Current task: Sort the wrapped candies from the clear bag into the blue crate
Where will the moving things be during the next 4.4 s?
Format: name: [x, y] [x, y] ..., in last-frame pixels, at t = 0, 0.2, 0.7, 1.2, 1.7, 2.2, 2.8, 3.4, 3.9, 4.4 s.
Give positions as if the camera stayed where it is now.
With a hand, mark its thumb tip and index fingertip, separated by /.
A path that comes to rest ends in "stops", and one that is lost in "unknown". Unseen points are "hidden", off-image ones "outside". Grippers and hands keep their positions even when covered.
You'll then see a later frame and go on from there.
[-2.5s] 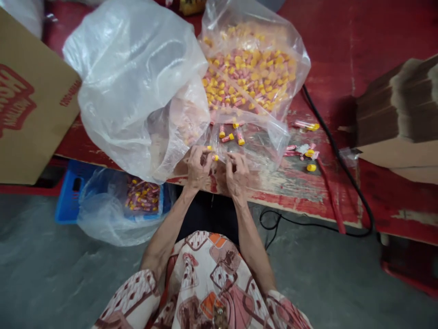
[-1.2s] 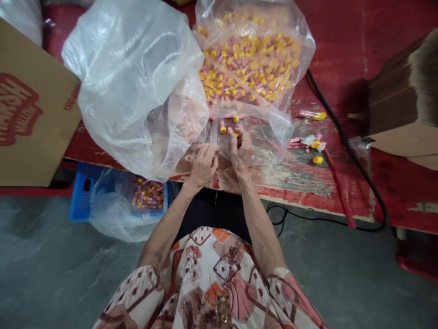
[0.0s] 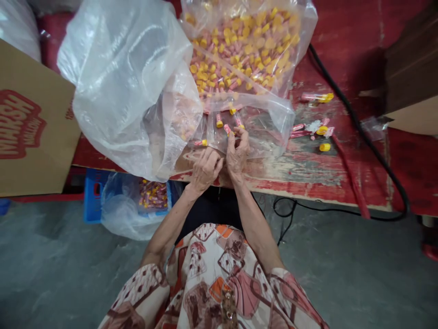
pink candy tube with yellow cap: [201, 143] [201, 143] [201, 143] [204, 144] [220, 150] hidden hidden hidden [208, 150] [212, 162]
left hand: [220, 156]/[219, 162] [214, 156]/[220, 153] [209, 159]/[214, 156] [203, 150]/[203, 146] [218, 151]/[217, 149] [231, 153]/[224, 152] [226, 149]/[223, 147] [225, 150]/[224, 149] [205, 143]/[206, 144] [213, 147]/[211, 144]
right hand: [233, 134]/[232, 129] [230, 135]/[229, 132] [230, 135]/[228, 135] [231, 132]/[229, 133] [236, 130]/[234, 133] stops

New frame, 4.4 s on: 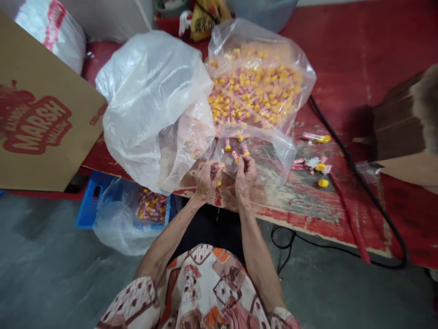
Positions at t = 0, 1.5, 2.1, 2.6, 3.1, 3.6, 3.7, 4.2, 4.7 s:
left hand: [220, 167]/[217, 163] [219, 169]/[219, 167] [217, 167]/[220, 164] [214, 166]/[214, 162] [219, 169]/[221, 166] [218, 167]/[220, 165] [218, 167]/[219, 165] [225, 173]/[227, 173] [224, 172]/[224, 171]

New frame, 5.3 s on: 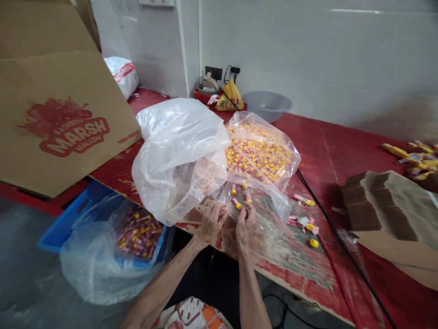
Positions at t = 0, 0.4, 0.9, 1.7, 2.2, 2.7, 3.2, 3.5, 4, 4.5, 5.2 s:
left hand: [225, 209]/[225, 208] [222, 208]/[222, 205] [228, 211]/[231, 212] [218, 198]/[216, 197] [226, 207]/[220, 201] [226, 212]/[220, 203] [228, 214]/[223, 205] [227, 213]/[222, 203] [227, 212]/[222, 203] [228, 209]/[224, 202] [222, 209]/[222, 193]
right hand: [244, 208]/[241, 204] [243, 208]/[241, 203] [241, 207]/[238, 203] [245, 206]/[242, 201] [249, 204]/[246, 197] [250, 202]/[245, 196] [249, 203]/[244, 197] [248, 203]/[244, 197] [248, 201]/[242, 197] [244, 202]/[242, 194] [223, 204]/[222, 197]

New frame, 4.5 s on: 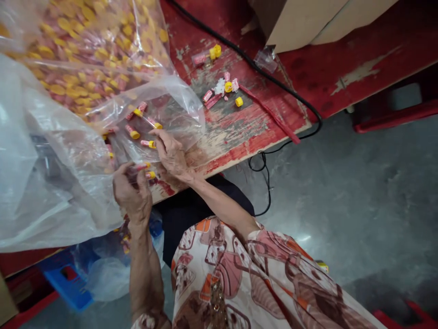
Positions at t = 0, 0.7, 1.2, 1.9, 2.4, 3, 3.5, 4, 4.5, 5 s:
pink candy tube with yellow cap: [142, 166] hidden hidden [143, 183] [142, 183] [144, 190] [139, 192] [140, 192] [141, 191] [138, 188]
left hand: [140, 167]/[134, 163] [139, 172]/[119, 158] unknown
right hand: [157, 138]/[146, 131] [135, 166]/[131, 159] [135, 165]/[129, 156] [139, 165]/[132, 159] [139, 166]/[131, 162] [139, 168]/[128, 162] [138, 169]/[130, 162] [142, 169]/[132, 162] [143, 161]/[135, 155] [150, 150]/[142, 149]

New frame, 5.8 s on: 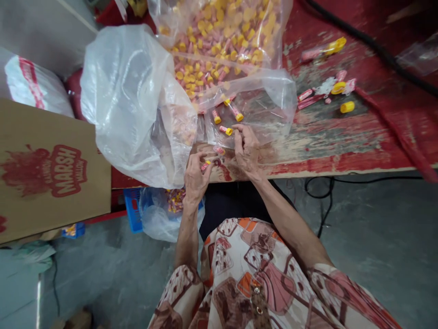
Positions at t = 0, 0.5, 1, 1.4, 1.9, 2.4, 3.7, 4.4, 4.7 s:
pink candy tube with yellow cap: [205, 164] [171, 198] hidden hidden hidden hidden hidden hidden hidden
pink candy tube with yellow cap: [226, 131] [226, 131] [226, 131] [226, 131] [226, 131] [226, 131] [222, 136] [215, 151] [221, 146]
left hand: [213, 161]/[207, 155] [173, 194]/[170, 189] [230, 149]/[229, 146] [220, 152]/[215, 156] [224, 151]/[222, 153] [219, 153]/[220, 148] [179, 151]/[185, 146] [202, 148]/[208, 148] [220, 145]/[222, 144]

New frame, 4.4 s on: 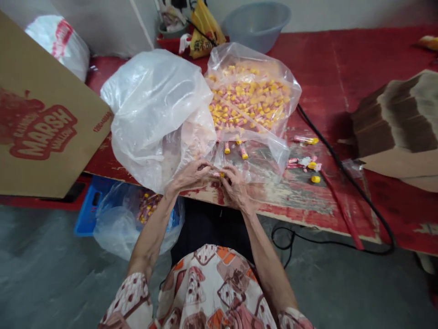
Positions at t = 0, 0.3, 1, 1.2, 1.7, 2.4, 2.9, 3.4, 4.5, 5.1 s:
pink candy tube with yellow cap: [218, 174] [224, 171] [223, 173] [222, 174] [221, 175] [218, 173] [225, 174] [238, 184] [238, 191] [227, 178]
left hand: [209, 167]/[213, 169] [224, 171]/[225, 171] [225, 170]/[221, 170] [226, 171]/[222, 171] [223, 171]/[218, 171] [228, 172]/[222, 171] [226, 171]/[221, 168] [236, 181]/[233, 177] [243, 200]/[241, 184] [241, 186]/[223, 171]
right hand: [221, 176]/[216, 171] [243, 174]/[239, 164] [247, 173]/[242, 165] [246, 174]/[241, 166] [244, 173]/[240, 165] [242, 169]/[236, 162] [244, 170]/[238, 162] [251, 161]/[245, 157] [245, 162]/[240, 162] [243, 164]/[240, 163]

